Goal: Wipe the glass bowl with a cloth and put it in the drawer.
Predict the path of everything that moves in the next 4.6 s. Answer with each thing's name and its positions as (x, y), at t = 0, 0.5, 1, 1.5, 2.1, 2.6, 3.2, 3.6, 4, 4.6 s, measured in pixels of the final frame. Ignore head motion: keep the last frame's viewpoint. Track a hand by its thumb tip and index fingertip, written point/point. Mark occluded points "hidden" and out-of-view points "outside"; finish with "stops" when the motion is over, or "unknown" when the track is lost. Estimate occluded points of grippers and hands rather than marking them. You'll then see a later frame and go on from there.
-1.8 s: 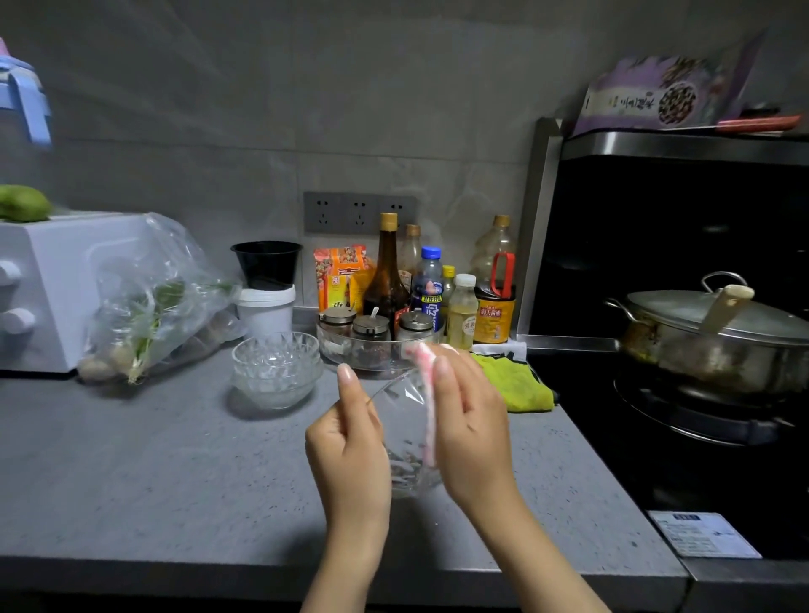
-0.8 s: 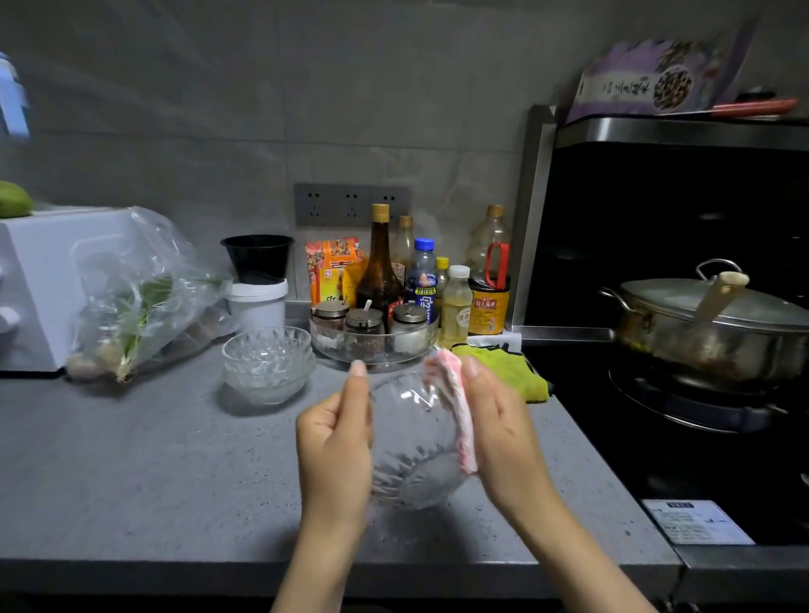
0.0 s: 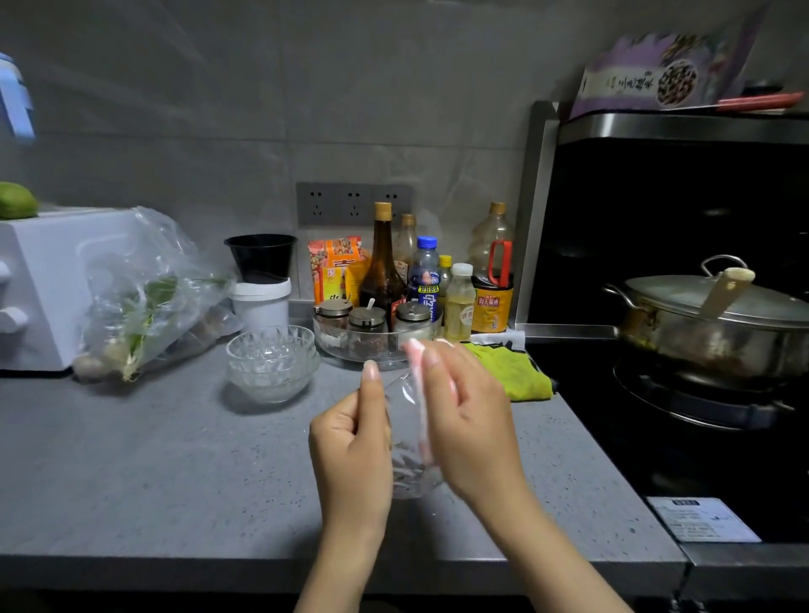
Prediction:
clear patterned glass bowl: (407, 434) (417, 428) (415, 446) (411, 425) (412, 438) (434, 455) (405, 466) (397, 438) (408, 455) (425, 458)
pink and white striped cloth: (420, 394) (487, 421) (450, 424) (463, 404) (479, 425) (478, 437) (412, 395) (431, 419) (471, 433) (473, 476)
left hand: (376, 370)/(392, 439) (345, 368)/(382, 400) (393, 356)/(377, 442) (343, 366)/(359, 437) (337, 374)/(356, 390) (428, 366)/(436, 429) (390, 376)/(416, 427) (341, 379)/(367, 406) (346, 396)/(369, 420) (383, 409)/(433, 432)
right hand: (417, 352)/(396, 360) (463, 345)/(459, 403) (458, 367)/(423, 409) (458, 357)/(428, 333) (459, 369)/(439, 381) (466, 359)/(470, 442) (412, 397)/(395, 364) (426, 387)/(406, 332) (463, 382)/(435, 396) (484, 411)/(484, 493)

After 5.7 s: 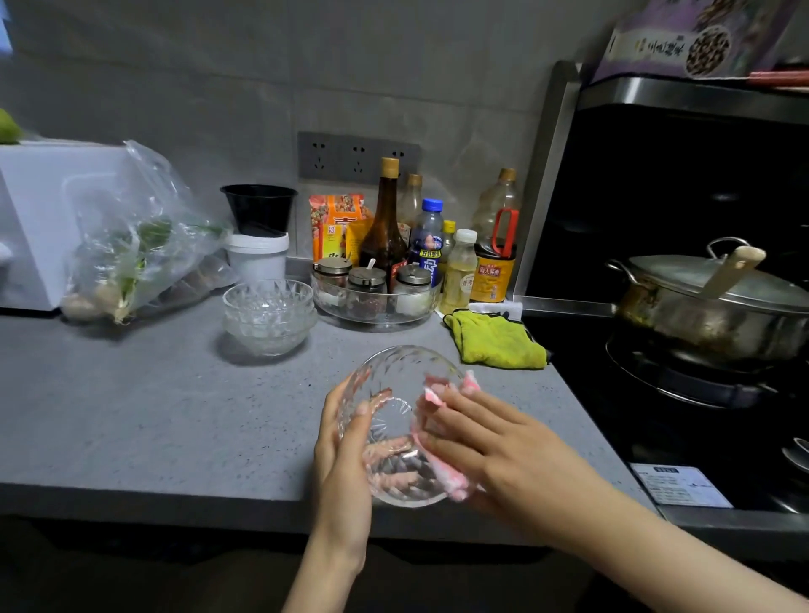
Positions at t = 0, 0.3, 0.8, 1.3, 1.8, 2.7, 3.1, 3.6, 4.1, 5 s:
clear patterned glass bowl: (401, 426) (412, 409) (422, 375) (422, 405) (426, 421) (430, 400) (429, 393) (420, 420) (428, 441) (433, 410)
pink and white striped cloth: (446, 436) (411, 460) (441, 419) (457, 427) (460, 430) (414, 449) (432, 442) (446, 456) (456, 424) (412, 446)
left hand: (366, 406)/(368, 365) (369, 390)/(375, 357) (407, 387)/(395, 347) (405, 395)/(402, 356) (404, 392)/(411, 359) (411, 395)/(405, 355) (424, 410)/(407, 364) (405, 396)/(401, 361) (412, 387)/(427, 380) (388, 370)/(420, 367)
right hand: (459, 515)/(428, 442) (376, 571)/(361, 449) (425, 454)/(402, 433) (447, 467)/(426, 451) (471, 487)/(441, 456) (421, 487)/(390, 458) (438, 465)/(411, 450) (451, 483)/(420, 468) (511, 482)/(456, 425) (368, 537)/(374, 403)

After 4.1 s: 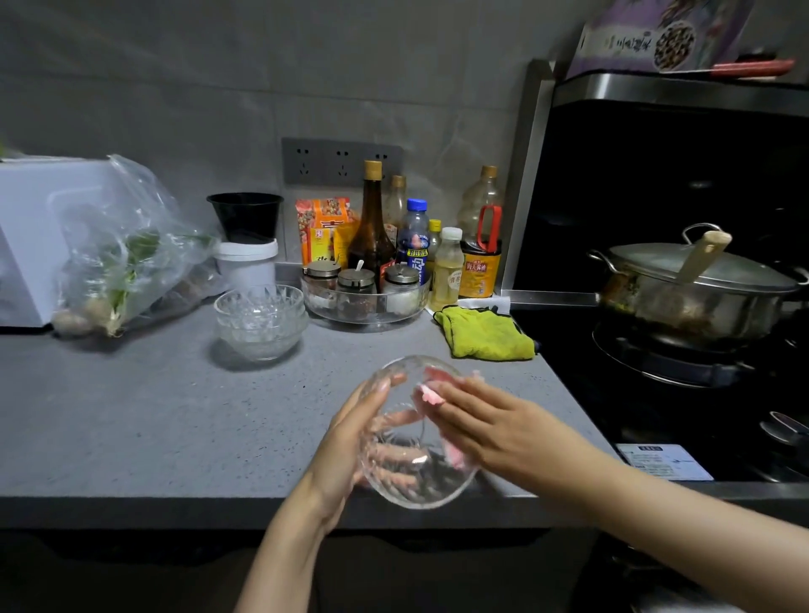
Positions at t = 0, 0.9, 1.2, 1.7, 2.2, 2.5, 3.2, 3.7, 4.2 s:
clear patterned glass bowl: (418, 431) (422, 401) (417, 405) (421, 436) (432, 433) (417, 403) (401, 391) (395, 377) (413, 385)
pink and white striped cloth: (447, 415) (402, 435) (412, 439) (448, 414) (494, 375) (536, 316) (430, 373) (431, 395) (460, 348)
left hand: (401, 380)/(416, 373) (377, 365)/(409, 361) (375, 368)/(404, 362) (377, 371)/(401, 347) (387, 377)/(421, 374) (361, 339)/(389, 355) (347, 351)/(385, 365) (330, 337)/(364, 367) (362, 341)/(398, 358)
right hand: (502, 467)/(447, 416) (364, 523)/(365, 397) (370, 490)/(395, 435) (411, 447)/(439, 462) (455, 400)/(439, 372) (506, 308)/(479, 297) (439, 364)/(419, 308) (428, 404)/(428, 335) (463, 311)/(426, 311)

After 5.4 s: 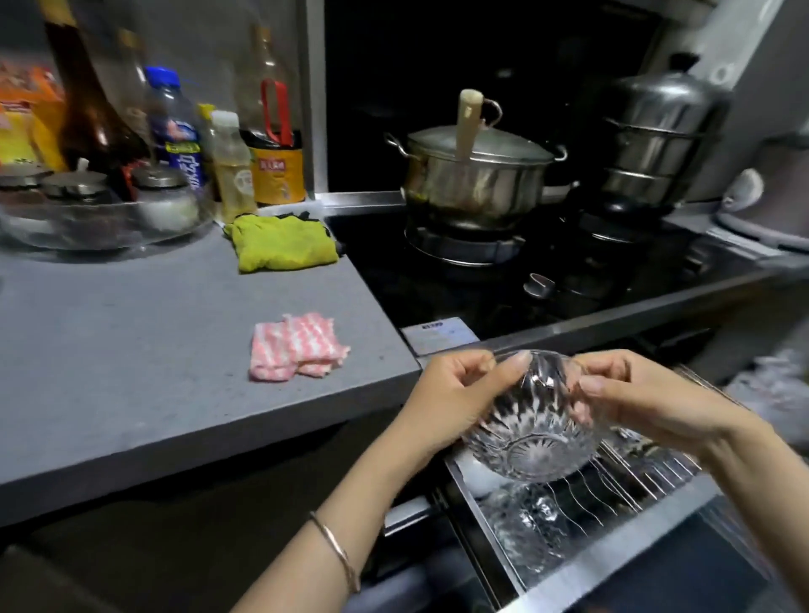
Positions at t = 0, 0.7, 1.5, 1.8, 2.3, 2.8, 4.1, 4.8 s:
clear patterned glass bowl: (532, 417) (590, 463) (556, 515) (551, 519) (557, 510) (557, 510) hidden hidden
pink and white striped cloth: (297, 348) (297, 348) (297, 348) (297, 348) (297, 348) (297, 348) outside (14, 292)
left hand: (531, 358)/(493, 396) (548, 483)/(526, 444) (545, 488)/(519, 447) (546, 490)/(517, 449) (554, 490)/(540, 459) (444, 374)/(446, 345) (4, 227)/(18, 226) outside
right hand: (583, 402)/(560, 412) (587, 439)/(584, 451) (539, 480)/(541, 491) (538, 485)/(549, 498) (584, 429)/(576, 430) (475, 338)/(468, 318) outside (15, 239)/(2, 274)

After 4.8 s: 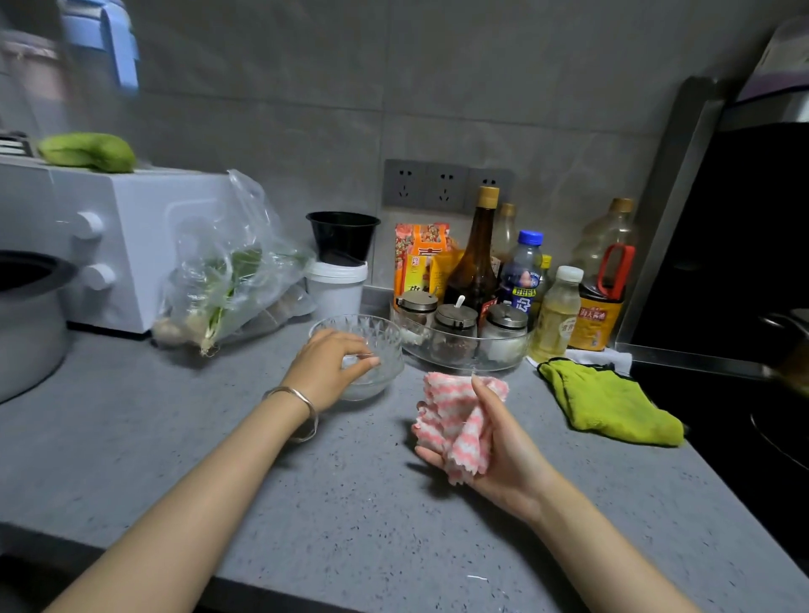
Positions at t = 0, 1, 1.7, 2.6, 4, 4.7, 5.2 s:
clear patterned glass bowl: (359, 350) (725, 445) (747, 487) (679, 489) hidden (676, 518) (674, 528)
pink and white striped cloth: (458, 423) (741, 390) (714, 437) (681, 448) (678, 426) (704, 504) (681, 481)
left hand: (377, 354)/(372, 352) (608, 352)/(599, 415) (613, 372)/(622, 475) (553, 381)/(560, 469) (550, 392)/(597, 460) (528, 384)/(562, 456) (510, 375)/(549, 491)
right hand: (469, 380)/(432, 394) (716, 433)/(656, 328) (713, 352)/(670, 325) (658, 348)/(602, 372) (595, 426)/(545, 365) (657, 379)/(658, 471) (697, 398)/(605, 344)

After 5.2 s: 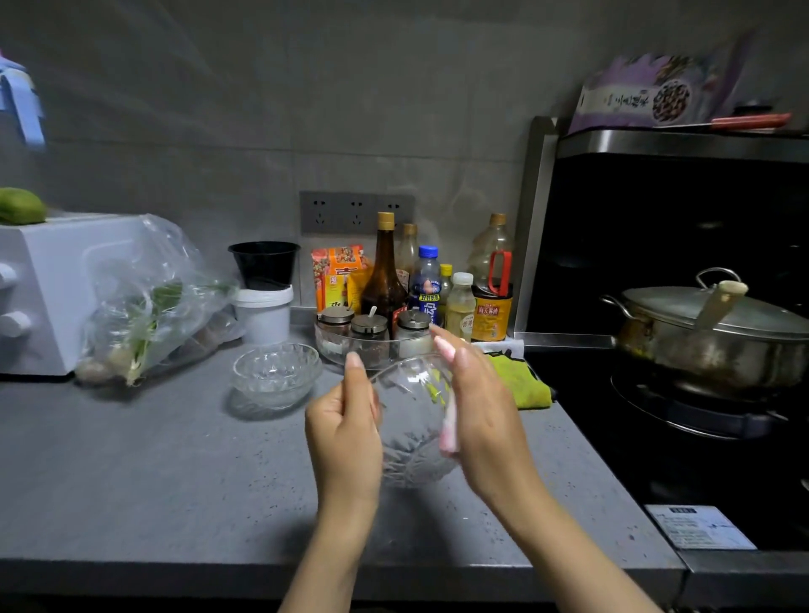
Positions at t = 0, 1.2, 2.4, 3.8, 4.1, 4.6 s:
pink and white striped cloth: (450, 404) (480, 417) (427, 370) (428, 422) (453, 406) (455, 401)
left hand: (357, 356)/(378, 428) (344, 348)/(379, 391) (372, 353)/(398, 419) (374, 349)/(393, 417) (361, 358)/(380, 437) (367, 360)/(386, 425)
right hand: (459, 352)/(421, 326) (475, 341)/(453, 389) (397, 379)/(378, 337) (433, 376)/(411, 332) (462, 344)/(425, 327) (452, 333)/(414, 352)

